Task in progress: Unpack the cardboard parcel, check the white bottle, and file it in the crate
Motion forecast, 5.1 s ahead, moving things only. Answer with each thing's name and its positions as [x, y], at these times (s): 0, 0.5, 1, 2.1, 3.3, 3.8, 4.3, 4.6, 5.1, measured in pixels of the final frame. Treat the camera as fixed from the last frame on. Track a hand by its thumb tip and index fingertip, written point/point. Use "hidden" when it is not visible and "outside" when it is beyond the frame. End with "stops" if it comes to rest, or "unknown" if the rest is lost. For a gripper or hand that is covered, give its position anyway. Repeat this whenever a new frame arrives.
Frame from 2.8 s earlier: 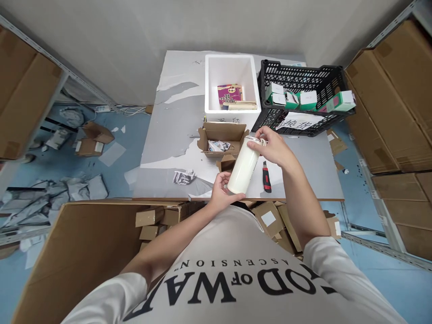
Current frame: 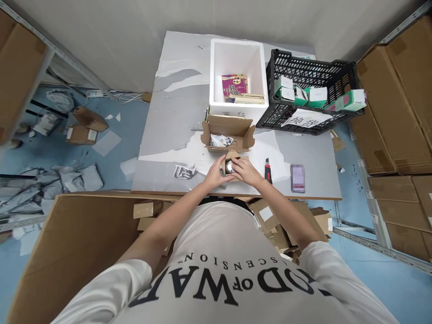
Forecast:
green and white product box: [231, 168] [234, 171] [235, 168] [232, 167] [374, 66] [348, 90] [325, 96] stops
left hand: [234, 177]/[225, 155] [234, 189]/[222, 161] [231, 173]/[230, 165] [231, 171]/[229, 164] [224, 159]/[222, 152] [223, 159]/[221, 154] [221, 161]/[220, 155] [218, 161]/[217, 153] [209, 158]/[207, 150]
right hand: [231, 174]/[230, 170] [245, 179]/[247, 160] [239, 171]/[237, 164] [233, 176]/[231, 167] [376, 68]/[395, 67] [350, 85]/[368, 85] unknown

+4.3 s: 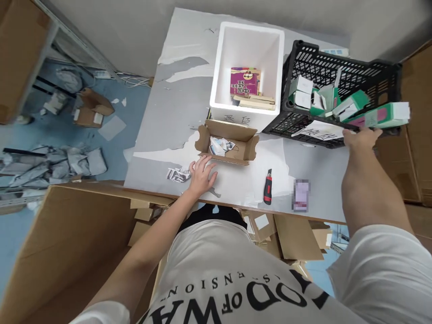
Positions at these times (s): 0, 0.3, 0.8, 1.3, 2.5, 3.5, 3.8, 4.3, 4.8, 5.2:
brown cardboard parcel: [227, 143] [227, 143] [225, 144] [223, 171] [225, 183] [229, 166] stops
red and black utility knife: [268, 187] [268, 187] [268, 187] [268, 187] [268, 187] [268, 184] [269, 183] [260, 185] [261, 187] [258, 196]
left hand: [214, 174]/[214, 166] [210, 173]/[210, 164] [204, 164]/[203, 155] [202, 187]/[200, 174] [202, 186]/[200, 174] [232, 180]/[234, 161] [236, 182]/[234, 161] [235, 183]/[234, 154] stops

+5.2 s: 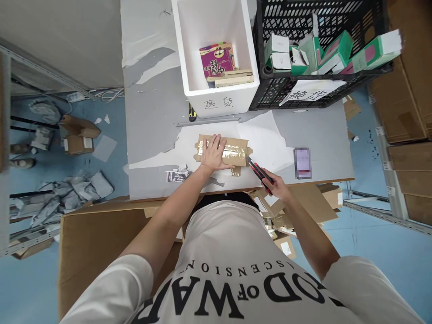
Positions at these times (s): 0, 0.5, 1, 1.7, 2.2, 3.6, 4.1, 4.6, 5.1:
red and black utility knife: [260, 174] [264, 180] [251, 148] [216, 149] [224, 149] [273, 158] [270, 159] [271, 163] [271, 163]
left hand: [234, 168]/[226, 140] [234, 166]/[226, 140] [222, 168]/[219, 154] [221, 172]/[219, 157] [220, 171]/[219, 157] [220, 173]/[219, 157] [213, 177]/[211, 161] [187, 174]/[181, 167] [202, 151]/[207, 150]
right hand: [262, 179]/[260, 167] [268, 185]/[266, 173] [256, 158]/[254, 142] [222, 155]/[212, 144] [234, 153]/[219, 147] [272, 168]/[274, 157] [266, 167]/[273, 155] [244, 157]/[249, 148] [243, 158]/[247, 150]

